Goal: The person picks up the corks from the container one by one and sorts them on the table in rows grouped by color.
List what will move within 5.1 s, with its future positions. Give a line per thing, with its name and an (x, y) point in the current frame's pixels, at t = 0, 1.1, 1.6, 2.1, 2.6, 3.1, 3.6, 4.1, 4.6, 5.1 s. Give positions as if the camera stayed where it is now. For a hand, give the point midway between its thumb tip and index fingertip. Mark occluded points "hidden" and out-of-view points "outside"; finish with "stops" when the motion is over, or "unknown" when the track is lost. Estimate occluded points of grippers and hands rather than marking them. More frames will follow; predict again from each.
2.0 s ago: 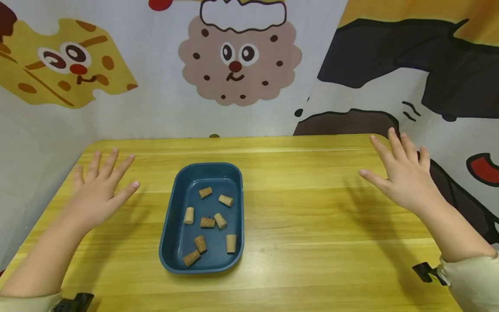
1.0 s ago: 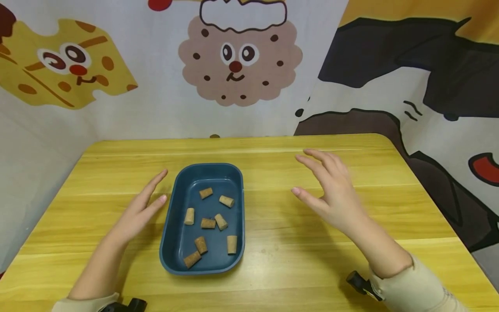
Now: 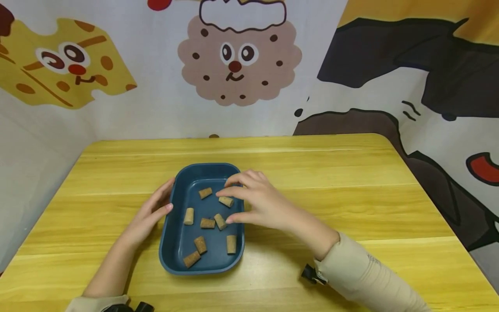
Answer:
brown cork: (207, 223) (207, 223) (207, 223) (206, 224) (202, 222) (201, 215) (211, 202) (236, 185) (256, 180) (268, 178)
right hand: (223, 209) (206, 223) (206, 225) (204, 227) (202, 225) (202, 218) (213, 204) (238, 187) (259, 181) (271, 180)

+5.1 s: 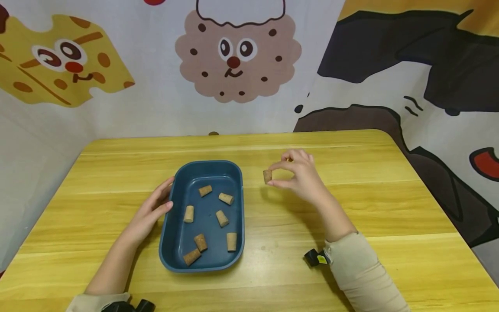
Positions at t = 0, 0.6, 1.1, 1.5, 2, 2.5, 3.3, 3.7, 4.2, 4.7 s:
right hand: (270, 177) (273, 180) (272, 182) (273, 184) (273, 184) (272, 183) (238, 179) (215, 187) (206, 190) (207, 191)

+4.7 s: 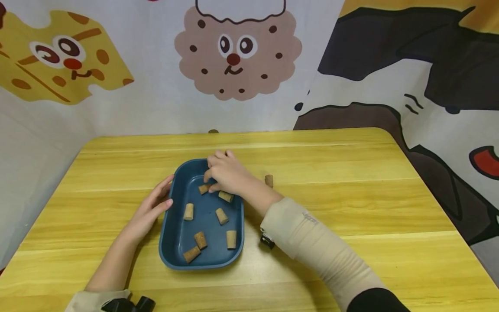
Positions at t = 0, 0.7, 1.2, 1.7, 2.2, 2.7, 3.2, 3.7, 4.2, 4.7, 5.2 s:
brown cork: (204, 188) (204, 189) (203, 187) (204, 179) (217, 174) (243, 172) (266, 169) (281, 171) (283, 175) (282, 179) (281, 180)
right hand: (206, 189) (206, 188) (205, 187) (207, 181) (222, 177) (248, 175) (271, 173) (285, 176) (286, 180) (285, 183) (284, 185)

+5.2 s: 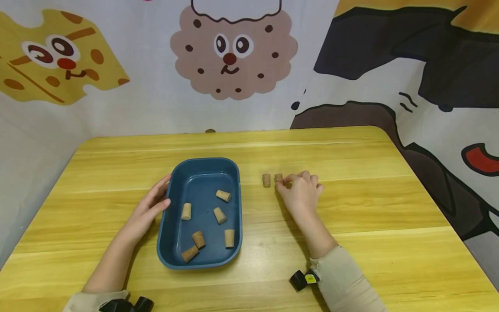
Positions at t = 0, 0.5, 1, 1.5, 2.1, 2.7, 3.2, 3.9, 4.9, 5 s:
right hand: (281, 184) (282, 186) (282, 187) (284, 179) (249, 186) (209, 226) (195, 237) (196, 245) (196, 241) (197, 239)

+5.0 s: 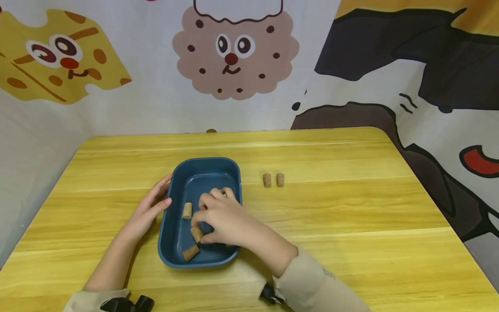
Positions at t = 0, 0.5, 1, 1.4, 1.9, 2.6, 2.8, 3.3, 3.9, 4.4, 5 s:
brown cork: (197, 233) (207, 219) (233, 205) (255, 193) (281, 180) (294, 176) (295, 177) stops
right hand: (198, 238) (208, 223) (235, 207) (257, 196) (285, 182) (298, 178) (298, 179) (297, 180) (296, 181) (296, 180) (278, 181)

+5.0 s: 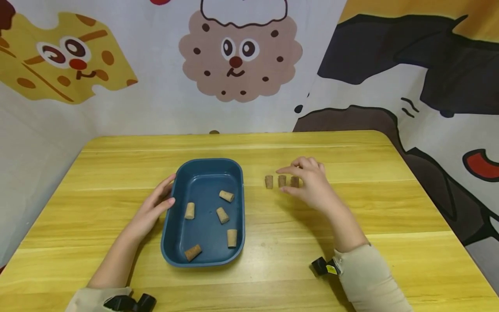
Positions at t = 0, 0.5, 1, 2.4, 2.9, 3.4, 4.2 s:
brown cork: (193, 252) (193, 252) (193, 252) (193, 254) (193, 254) (193, 243) (214, 215)
right hand: (280, 182) (239, 207) (207, 235) (191, 256) (191, 258) (192, 246) (214, 217)

